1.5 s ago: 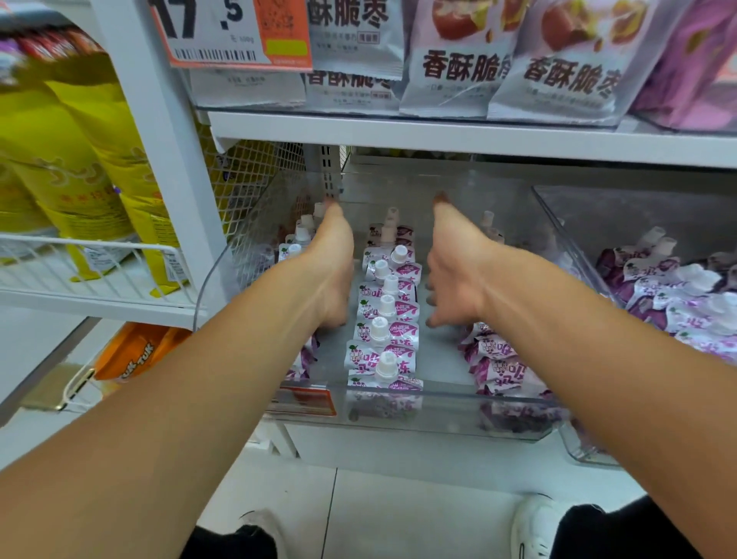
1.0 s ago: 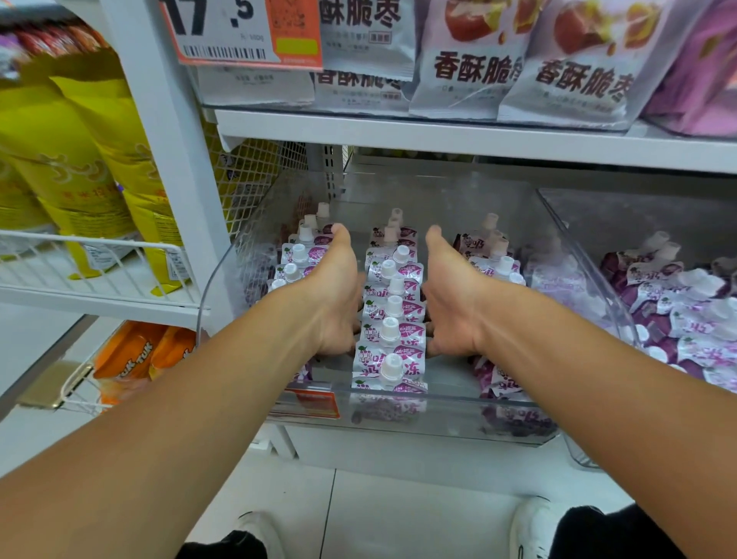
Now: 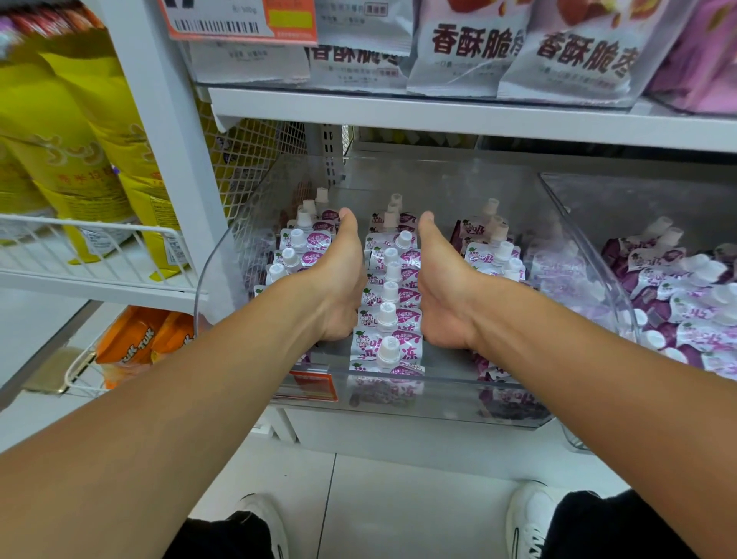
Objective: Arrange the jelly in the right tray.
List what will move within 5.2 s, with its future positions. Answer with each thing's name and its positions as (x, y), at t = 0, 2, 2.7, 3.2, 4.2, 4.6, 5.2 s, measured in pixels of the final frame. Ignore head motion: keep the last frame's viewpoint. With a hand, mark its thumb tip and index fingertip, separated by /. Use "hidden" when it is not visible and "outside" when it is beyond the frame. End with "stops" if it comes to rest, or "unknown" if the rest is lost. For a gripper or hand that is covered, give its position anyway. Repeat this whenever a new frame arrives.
row of purple and white jelly pouches: (389, 302) (392, 301) (392, 299) (394, 300) (378, 301) (369, 302) (369, 302)
left hand: (359, 210)/(366, 268) (334, 191)/(346, 246) (379, 237)/(366, 253) (375, 247)/(373, 256) (246, 276)/(274, 236) (244, 277)/(269, 248) (248, 275)/(275, 256)
right hand: (419, 212)/(407, 262) (440, 195)/(434, 238) (405, 234)/(417, 255) (408, 247)/(426, 249) (304, 208)/(307, 263) (323, 184)/(317, 227) (319, 157)/(302, 204)

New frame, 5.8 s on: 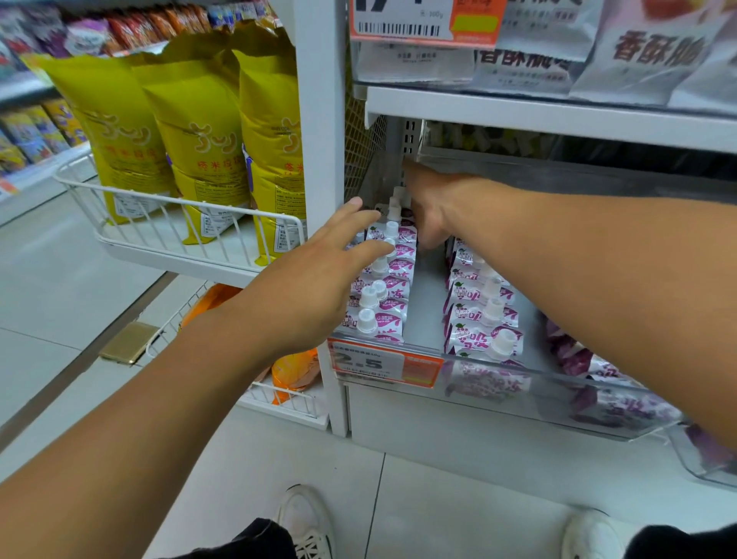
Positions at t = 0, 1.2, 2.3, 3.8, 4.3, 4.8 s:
clear plastic tray of jelly pouches: (518, 300) (518, 300) (518, 300) (516, 259) (514, 253) (543, 263)
left hand: (332, 273)/(390, 236) (414, 301)/(420, 259) (459, 289)/(441, 302) (446, 312)/(446, 307) (445, 304)/(446, 300) (552, 327)/(530, 291)
right hand: (400, 166)/(405, 215) (417, 205)/(394, 211) (481, 214)/(472, 230) (536, 321)/(546, 317) (536, 312)/(543, 311) (633, 355)/(638, 351)

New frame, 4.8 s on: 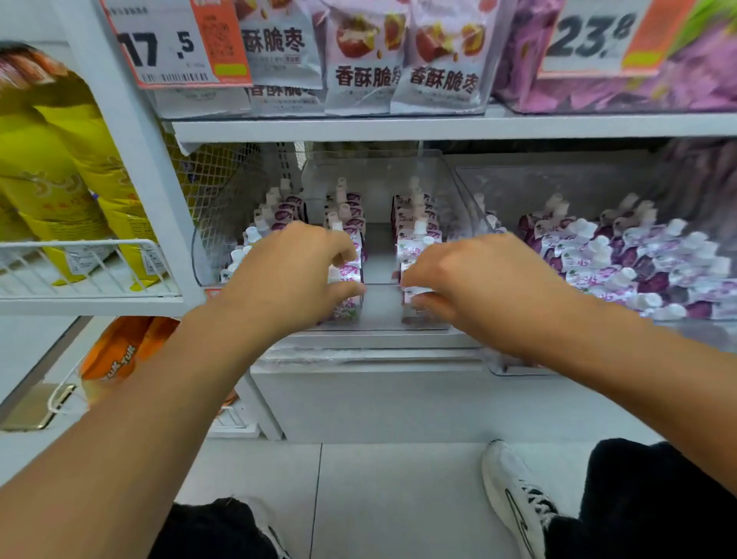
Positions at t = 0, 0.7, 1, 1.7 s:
clear plastic tray of jelly pouches: (346, 240) (447, 232) stops
clear plastic tray of jelly pouches: (605, 263) (609, 255) (604, 251) (572, 232)
left hand: (364, 287)/(351, 263) (652, 338)/(621, 322) (647, 319)/(615, 313) (593, 284)/(561, 273)
right hand: (410, 294)/(416, 291) (730, 343)/(729, 331) (727, 322)/outside (654, 283)/(664, 286)

